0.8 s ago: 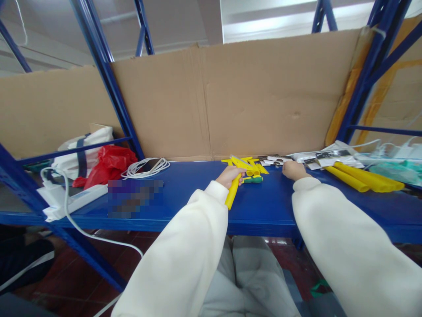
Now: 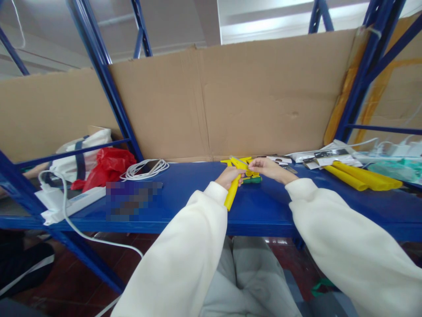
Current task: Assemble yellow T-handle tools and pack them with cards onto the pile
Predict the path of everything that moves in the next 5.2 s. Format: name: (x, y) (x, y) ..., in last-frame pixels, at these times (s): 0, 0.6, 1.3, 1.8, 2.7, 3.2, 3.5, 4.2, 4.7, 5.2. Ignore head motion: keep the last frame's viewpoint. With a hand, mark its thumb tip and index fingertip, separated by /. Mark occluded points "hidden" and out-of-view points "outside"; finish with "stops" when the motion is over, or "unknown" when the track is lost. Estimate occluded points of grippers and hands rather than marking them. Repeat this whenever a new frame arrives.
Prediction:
green and yellow screwdriver: (251, 180) (251, 180) (248, 180) (261, 159) (262, 155) stops
right hand: (247, 170)/(250, 169) (246, 169)/(250, 170) (255, 184)/(253, 180) (261, 148)/(266, 155) (269, 142)/(270, 150) (266, 143)/(272, 149) (270, 138)/(269, 150) (269, 142)/(269, 147) (269, 142)/(273, 149) (268, 142)/(269, 147)

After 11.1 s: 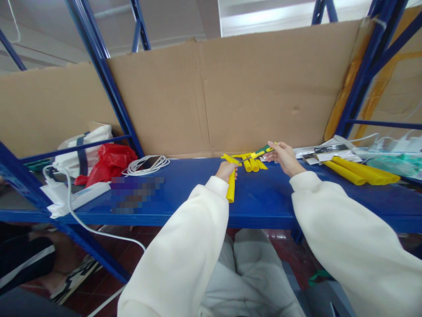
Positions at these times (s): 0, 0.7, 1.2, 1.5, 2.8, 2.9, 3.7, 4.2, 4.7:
yellow T-handle tool: (231, 181) (231, 180) (231, 176) (231, 176) (243, 172) stops
green and yellow screwdriver: (260, 152) (268, 158) (247, 171) (247, 174) (254, 175) stops
left hand: (238, 166)/(238, 165) (234, 166)/(236, 165) (234, 163)/(229, 149) (237, 165)/(237, 152) (246, 173)/(257, 167) (247, 174)/(257, 168) (246, 174)/(256, 166) stops
right hand: (265, 139)/(271, 147) (271, 141)/(277, 147) (251, 169)/(257, 167) (251, 177)/(257, 170) (275, 163)/(274, 163) (275, 164)/(273, 163) unknown

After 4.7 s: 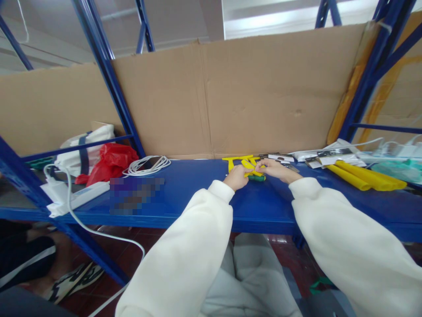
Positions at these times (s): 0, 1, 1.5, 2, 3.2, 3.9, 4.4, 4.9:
yellow T-handle tool: (246, 173) (246, 174) (246, 173) (245, 166) (244, 165) (240, 173) stops
left hand: (245, 176)/(255, 170) (246, 178)/(256, 172) (247, 178)/(258, 172) (244, 172)/(252, 165) (242, 169)/(251, 157) (245, 167)/(245, 151) (248, 169)/(245, 151) (249, 169)/(246, 153)
right hand: (257, 170)/(256, 171) (258, 171)/(258, 172) (256, 171)/(256, 169) (255, 167)/(255, 169) (257, 157)/(256, 162) (289, 168)/(285, 165) (290, 168)/(287, 168) (285, 171)/(283, 171)

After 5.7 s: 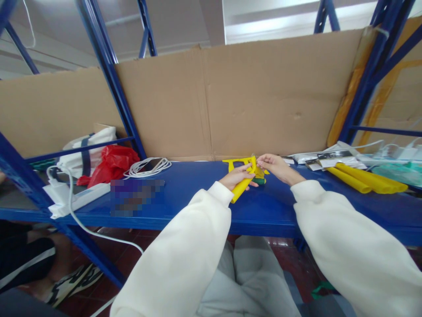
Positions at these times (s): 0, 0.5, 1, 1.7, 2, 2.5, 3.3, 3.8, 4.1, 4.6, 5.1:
yellow T-handle tool: (243, 185) (243, 184) (243, 184) (240, 179) (238, 178) (237, 179) (236, 183) stops
green and yellow screwdriver: (259, 181) (259, 181) (259, 181) (259, 181) (253, 179) (259, 164) (264, 157) stops
left hand: (257, 175)/(254, 161) (257, 175)/(256, 162) (257, 174)/(253, 160) (249, 169)/(245, 158) (245, 167)/(241, 157) (242, 167)/(239, 158) (241, 174)/(236, 164) stops
right hand: (255, 162)/(257, 163) (254, 163)/(257, 164) (253, 161)/(258, 162) (258, 162)/(261, 167) (257, 184)/(259, 181) (260, 156)/(264, 163) (271, 145)/(273, 155) stops

